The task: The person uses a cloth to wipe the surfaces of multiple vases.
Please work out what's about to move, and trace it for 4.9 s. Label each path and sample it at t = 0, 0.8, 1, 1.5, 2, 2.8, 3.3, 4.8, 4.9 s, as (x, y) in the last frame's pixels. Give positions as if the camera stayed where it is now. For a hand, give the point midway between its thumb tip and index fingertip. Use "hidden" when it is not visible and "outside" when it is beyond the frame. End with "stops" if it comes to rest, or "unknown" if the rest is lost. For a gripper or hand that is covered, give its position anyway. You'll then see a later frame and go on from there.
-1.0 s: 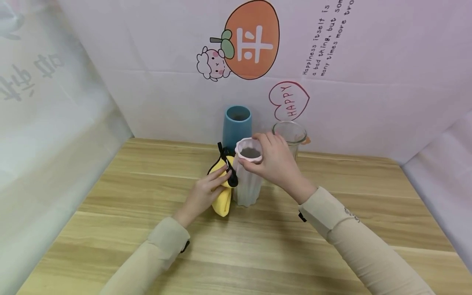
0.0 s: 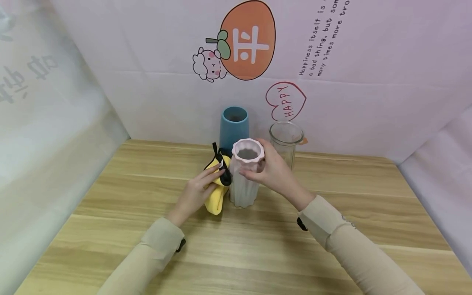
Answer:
pink ribbed vase: (245, 175) (245, 175) (245, 175) (245, 175) (256, 175) (285, 180) (304, 180) (332, 168) (332, 168)
yellow cloth with black trim: (217, 182) (217, 182) (217, 182) (217, 182) (217, 182) (211, 179) (206, 173) stops
right hand: (250, 157) (250, 157) (247, 158) (248, 160) (257, 162) (290, 167) (313, 168) (345, 151) (346, 149)

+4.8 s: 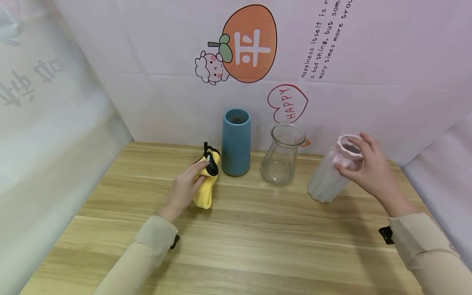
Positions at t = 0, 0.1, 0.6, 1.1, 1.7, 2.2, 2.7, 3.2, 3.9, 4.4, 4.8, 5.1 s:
clear glass vase: (282, 156) (282, 156) (282, 156) (282, 156) (280, 155) (278, 155) (277, 158) (273, 162) (262, 169) stops
yellow cloth with black trim: (206, 178) (207, 178) (207, 179) (208, 179) (208, 179) (208, 178) (208, 176) (209, 175) (218, 175) (220, 176) (221, 181) (221, 186)
left hand: (212, 170) (212, 170) (213, 171) (216, 172) (216, 172) (216, 171) (216, 169) (215, 167) (219, 162) (224, 162) (227, 168) (231, 176)
right hand: (347, 153) (348, 151) (320, 149) (297, 143) (287, 136) (284, 136) (286, 138) (282, 143) (268, 149) stops

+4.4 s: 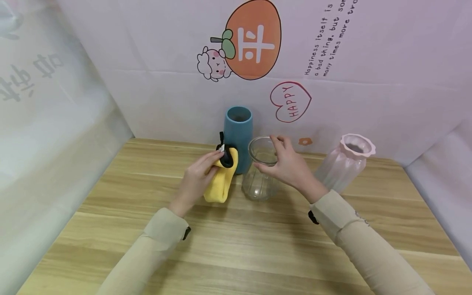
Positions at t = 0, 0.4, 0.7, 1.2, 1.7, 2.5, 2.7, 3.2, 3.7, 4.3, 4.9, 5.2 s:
yellow cloth with black trim: (221, 175) (223, 180) (222, 184) (220, 186) (218, 187) (216, 185) (218, 179) (228, 171) (238, 167) (242, 167) stops
left hand: (226, 161) (229, 167) (232, 174) (234, 186) (230, 190) (227, 186) (226, 178) (231, 169) (244, 165) (251, 164) (253, 165) (254, 169)

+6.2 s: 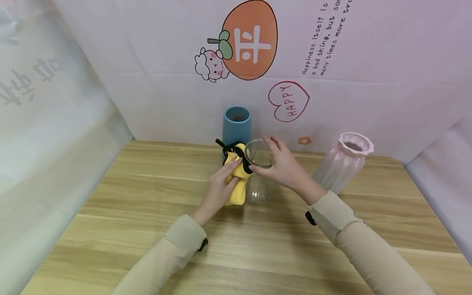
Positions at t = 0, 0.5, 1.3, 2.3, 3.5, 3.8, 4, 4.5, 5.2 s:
yellow cloth with black trim: (236, 173) (239, 177) (237, 172) (236, 183) (235, 178) (241, 173) (242, 174) (239, 178) (242, 173)
left hand: (246, 169) (251, 174) (247, 169) (250, 180) (249, 177) (253, 170) (255, 171) (254, 176) (255, 169)

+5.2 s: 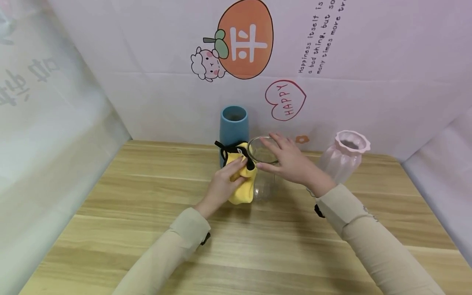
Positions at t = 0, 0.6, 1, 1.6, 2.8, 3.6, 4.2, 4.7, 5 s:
yellow cloth with black trim: (240, 172) (232, 177) (238, 173) (231, 182) (239, 176) (243, 174) (238, 178) (240, 170) (240, 173)
left hand: (252, 169) (246, 172) (250, 170) (247, 181) (252, 175) (257, 176) (251, 179) (252, 169) (254, 174)
right hand: (263, 152) (260, 152) (259, 149) (260, 147) (262, 147) stops

